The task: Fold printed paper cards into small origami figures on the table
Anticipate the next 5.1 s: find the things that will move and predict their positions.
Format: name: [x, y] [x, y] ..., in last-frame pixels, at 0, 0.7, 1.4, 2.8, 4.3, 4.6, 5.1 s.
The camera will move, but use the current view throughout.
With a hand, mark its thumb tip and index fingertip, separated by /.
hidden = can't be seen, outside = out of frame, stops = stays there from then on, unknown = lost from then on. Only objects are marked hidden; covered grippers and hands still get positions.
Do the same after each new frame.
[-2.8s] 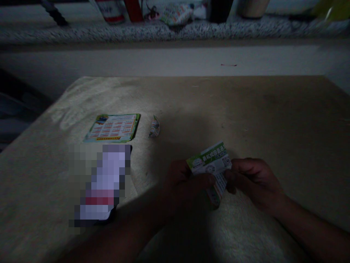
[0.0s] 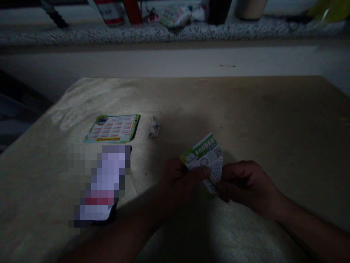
green and white printed paper card, partly folded: [206, 160] [203, 159] [212, 165] [211, 172] [219, 187] [222, 191] [224, 189]
left hand: [210, 168]/[212, 169] [209, 168]/[211, 166] [217, 178]/[219, 172] [218, 182]/[226, 175] [218, 184]/[222, 176] [216, 193]/[223, 180] [214, 197]/[218, 185]
right hand: [213, 187]/[220, 197] [215, 190]/[221, 200] [217, 192]/[216, 200] [231, 176]/[229, 188] [232, 179]/[228, 175] [233, 184]/[230, 184] [236, 186]/[231, 185]

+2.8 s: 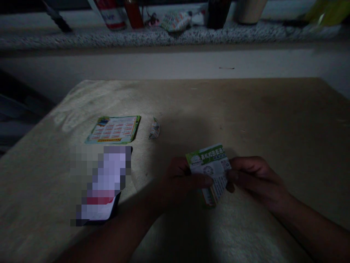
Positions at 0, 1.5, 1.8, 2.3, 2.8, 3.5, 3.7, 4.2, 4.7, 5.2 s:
green and white printed paper card, partly folded: [210, 172] [218, 186] [220, 190] [222, 188] [217, 162] [214, 156] stops
left hand: [217, 181]/[225, 175] [217, 183]/[221, 175] [215, 191]/[222, 179] [213, 195]/[217, 184] [209, 178]/[208, 178] [208, 163]/[197, 174] [208, 162]/[197, 173] [209, 163]/[193, 172] [210, 164]/[193, 166] [210, 162]/[189, 164]
right hand: [229, 176]/[228, 187] [231, 178]/[227, 174] [232, 183]/[228, 183] [234, 185]/[229, 184] [230, 176]/[233, 177] [227, 166]/[231, 174] [227, 167]/[230, 172] [227, 164]/[234, 175] [228, 161]/[236, 172] [227, 162]/[235, 170]

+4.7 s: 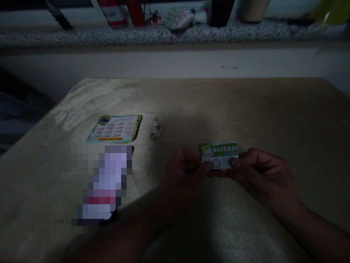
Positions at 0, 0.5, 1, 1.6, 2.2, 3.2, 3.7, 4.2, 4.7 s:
green and white printed paper card, partly folded: [219, 156] [217, 154] [213, 155] [213, 163] [219, 177] [224, 176] [225, 178] [222, 179] [212, 172]
left hand: [214, 164]/[195, 167] [213, 162]/[192, 164] [211, 161]/[193, 161] [204, 162]/[207, 162] [220, 179]/[220, 180] [212, 171]/[210, 174] [212, 171]/[209, 176] [209, 169]/[205, 175] [215, 183]/[205, 150]
right hand: [231, 162]/[239, 172] [230, 162]/[238, 170] [228, 160]/[247, 168] [231, 171]/[228, 170] [228, 180]/[226, 180] [238, 169]/[240, 172] [239, 170]/[242, 172] [233, 177]/[232, 167] [229, 172]/[226, 169]

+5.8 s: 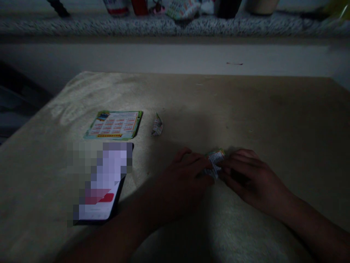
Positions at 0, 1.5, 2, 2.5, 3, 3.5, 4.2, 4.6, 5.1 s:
left hand: [206, 184]/[211, 185] [206, 178]/[209, 179] [208, 170]/[204, 169] [207, 169]/[202, 166] [207, 168]/[203, 165] [205, 169]/[203, 167] stops
right hand: [222, 174]/[218, 173] [222, 178]/[212, 168] [222, 178]/[211, 166] [220, 176]/[212, 166] [220, 176]/[212, 166] [222, 176]/[218, 150] [221, 176]/[215, 154] [221, 176]/[214, 153] [219, 178]/[210, 168]

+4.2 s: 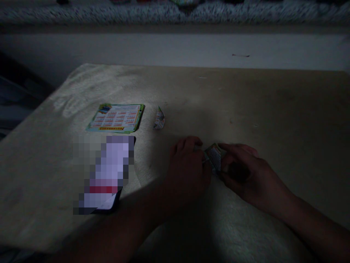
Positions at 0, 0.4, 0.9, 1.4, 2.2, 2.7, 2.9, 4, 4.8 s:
left hand: [207, 162]/[206, 163] [207, 162]/[205, 164] [207, 162]/[206, 163] [208, 161]/[206, 165] [208, 162]/[205, 163] [208, 167]/[208, 163] [210, 169]/[209, 164] [219, 174]/[210, 158] [209, 170]/[206, 164]
right hand: [223, 170]/[218, 148] [223, 171]/[217, 147] [221, 172]/[213, 163] [220, 169]/[211, 163] [220, 169]/[209, 162] [221, 170]/[210, 163] [223, 170]/[208, 162] [226, 172]/[212, 167] [220, 172]/[210, 161]

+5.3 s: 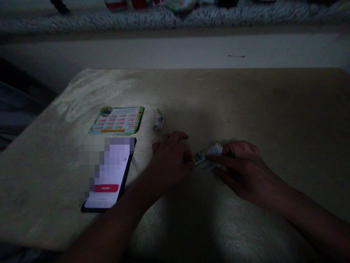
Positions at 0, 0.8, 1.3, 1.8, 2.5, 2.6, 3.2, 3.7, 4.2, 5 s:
green and white printed paper card, partly folded: [208, 157] [209, 164] [210, 155] [210, 157] [214, 156] [214, 156] [210, 154] [215, 154] [219, 156] [211, 159]
left hand: [190, 162]/[190, 164] [204, 166]/[200, 140] [213, 159]/[212, 156] [215, 161]/[218, 159] [224, 185]/[224, 163] [224, 187]/[224, 163] [230, 174]/[219, 162] [230, 184]/[222, 156] [225, 197]/[215, 153] [218, 171]/[208, 134]
right hand: [219, 171]/[207, 158] [221, 163]/[216, 146] [223, 164]/[225, 170] [225, 166]/[229, 175] [231, 163]/[230, 175] [231, 163]/[231, 175] [227, 163]/[230, 176] [231, 160]/[232, 175] [233, 159]/[234, 173] [230, 170]/[234, 176]

